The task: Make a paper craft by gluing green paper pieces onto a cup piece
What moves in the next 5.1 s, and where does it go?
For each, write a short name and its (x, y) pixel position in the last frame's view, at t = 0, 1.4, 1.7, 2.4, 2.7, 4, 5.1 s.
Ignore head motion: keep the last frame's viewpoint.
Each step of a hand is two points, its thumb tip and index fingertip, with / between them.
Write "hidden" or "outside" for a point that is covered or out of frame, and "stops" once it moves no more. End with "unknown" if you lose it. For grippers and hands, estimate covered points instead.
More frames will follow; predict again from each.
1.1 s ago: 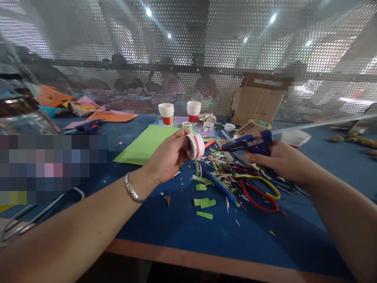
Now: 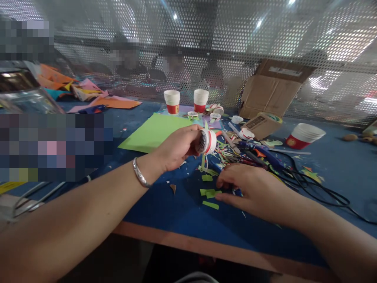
tiny green paper scrap: hidden hidden (210, 175) (224, 164) (222, 165) (217, 141) hidden
left hand: (206, 135)/(203, 139) (206, 136)/(204, 139) (205, 137)/(203, 139) (207, 149)/(212, 151) (210, 149)/(214, 154) (206, 138)/(203, 141) (208, 142)/(211, 146)
right hand: (218, 194)/(220, 190) (213, 177)/(211, 181) (216, 178)/(214, 183) (224, 163)/(226, 169) (222, 168)/(225, 171) (210, 180)/(207, 181) (232, 158)/(225, 157)

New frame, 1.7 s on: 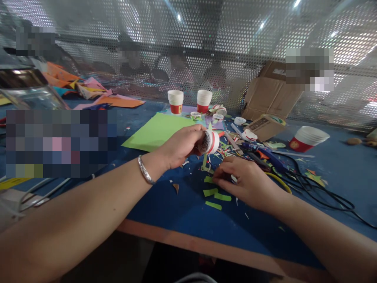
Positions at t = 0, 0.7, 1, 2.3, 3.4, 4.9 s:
tiny green paper scrap: (213, 175) (228, 164) (226, 165) (221, 142) hidden hidden
left hand: (209, 137)/(207, 139) (211, 149)/(215, 151) (214, 150)/(218, 154) (210, 138)/(207, 141) (212, 142)/(215, 146) (215, 143)/(222, 145)
right hand: (219, 178)/(217, 183) (228, 163)/(230, 170) (226, 168)/(229, 171) (212, 180)/(210, 181) (237, 158)/(230, 157) (231, 156)/(229, 154)

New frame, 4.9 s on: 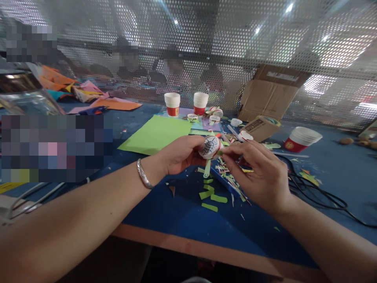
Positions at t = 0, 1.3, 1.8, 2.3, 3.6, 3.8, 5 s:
left hand: (211, 145)/(217, 147) (213, 146)/(211, 148) (211, 148)/(209, 148) (209, 144)/(211, 146) (210, 141)/(214, 137) (217, 147)/(220, 139) (214, 139)/(208, 138)
right hand: (226, 158)/(223, 155) (225, 158)/(224, 156) (229, 156)/(220, 145) (232, 158)/(223, 145) (234, 142)/(230, 146) (221, 152)/(220, 147) (260, 145)/(264, 148)

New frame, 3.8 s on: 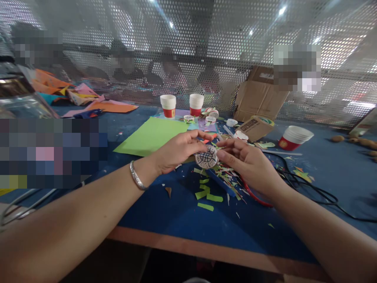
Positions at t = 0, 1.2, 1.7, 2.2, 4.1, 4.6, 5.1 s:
blue hot glue gun: hidden (264, 158) (266, 159) (273, 129) hidden (260, 136) (265, 134)
left hand: (212, 148)/(215, 140) (208, 139)/(203, 139) (203, 132)/(203, 133) (201, 143)/(202, 138) (206, 151)/(205, 145) (206, 151)/(204, 146) (208, 149)/(203, 140)
right hand: (215, 152)/(215, 148) (255, 144)/(259, 147) (252, 152)/(261, 159) (274, 128)/(272, 136) unknown

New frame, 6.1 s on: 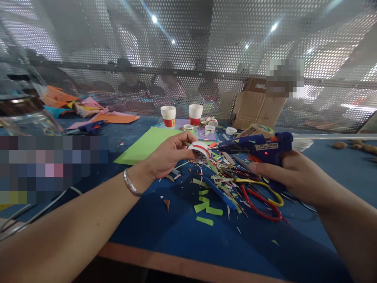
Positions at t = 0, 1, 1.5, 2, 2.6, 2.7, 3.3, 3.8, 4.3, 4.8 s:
blue hot glue gun: (262, 146) (251, 155) (252, 172) stops
small green paper piece: (203, 193) (203, 193) (203, 193) (203, 193) (220, 170) (222, 163) (215, 170) (213, 171) (212, 171) (199, 144)
left hand: (203, 156)/(197, 147) (188, 142)/(189, 137) (191, 144)/(193, 141) (191, 146)/(196, 142) (190, 150)/(196, 144) (193, 153)/(198, 148) (198, 161)/(205, 163) (197, 165)/(207, 164) (198, 166)/(208, 165) (187, 142)/(185, 143)
right hand: (247, 164)/(252, 172) (245, 163)/(256, 171) (250, 159)/(262, 162) (210, 193)/(206, 193) (228, 172)/(224, 172) (231, 167)/(228, 167) (229, 180)/(218, 177) (227, 182)/(216, 177) (226, 184)/(214, 177) (206, 194)/(207, 193)

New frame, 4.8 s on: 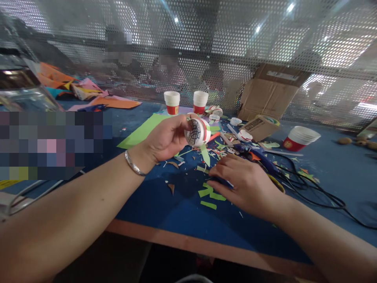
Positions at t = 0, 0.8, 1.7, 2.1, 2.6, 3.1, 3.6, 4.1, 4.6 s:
small green paper piece: (208, 129) (217, 134) (219, 175) (217, 182) (215, 185) (217, 183) hidden hidden hidden
small green paper strip: (208, 186) (207, 186) (223, 159) (216, 163) (214, 166) (214, 161) (224, 155) hidden hidden
left hand: (194, 127)/(193, 128) (197, 131)/(202, 130) (202, 161)/(214, 157) (200, 166)/(214, 162) (202, 167)/(213, 167) (200, 166)/(213, 163) (207, 155)/(212, 147) (214, 145)/(210, 137) (220, 143)/(219, 143)
right hand: (211, 180)/(210, 179) (209, 183)/(211, 187) (229, 165)/(229, 164) (224, 171)/(221, 169) (222, 175)/(217, 173) (224, 174)/(215, 166) (236, 165)/(228, 158) (235, 153)/(239, 135) (231, 147)/(233, 132)

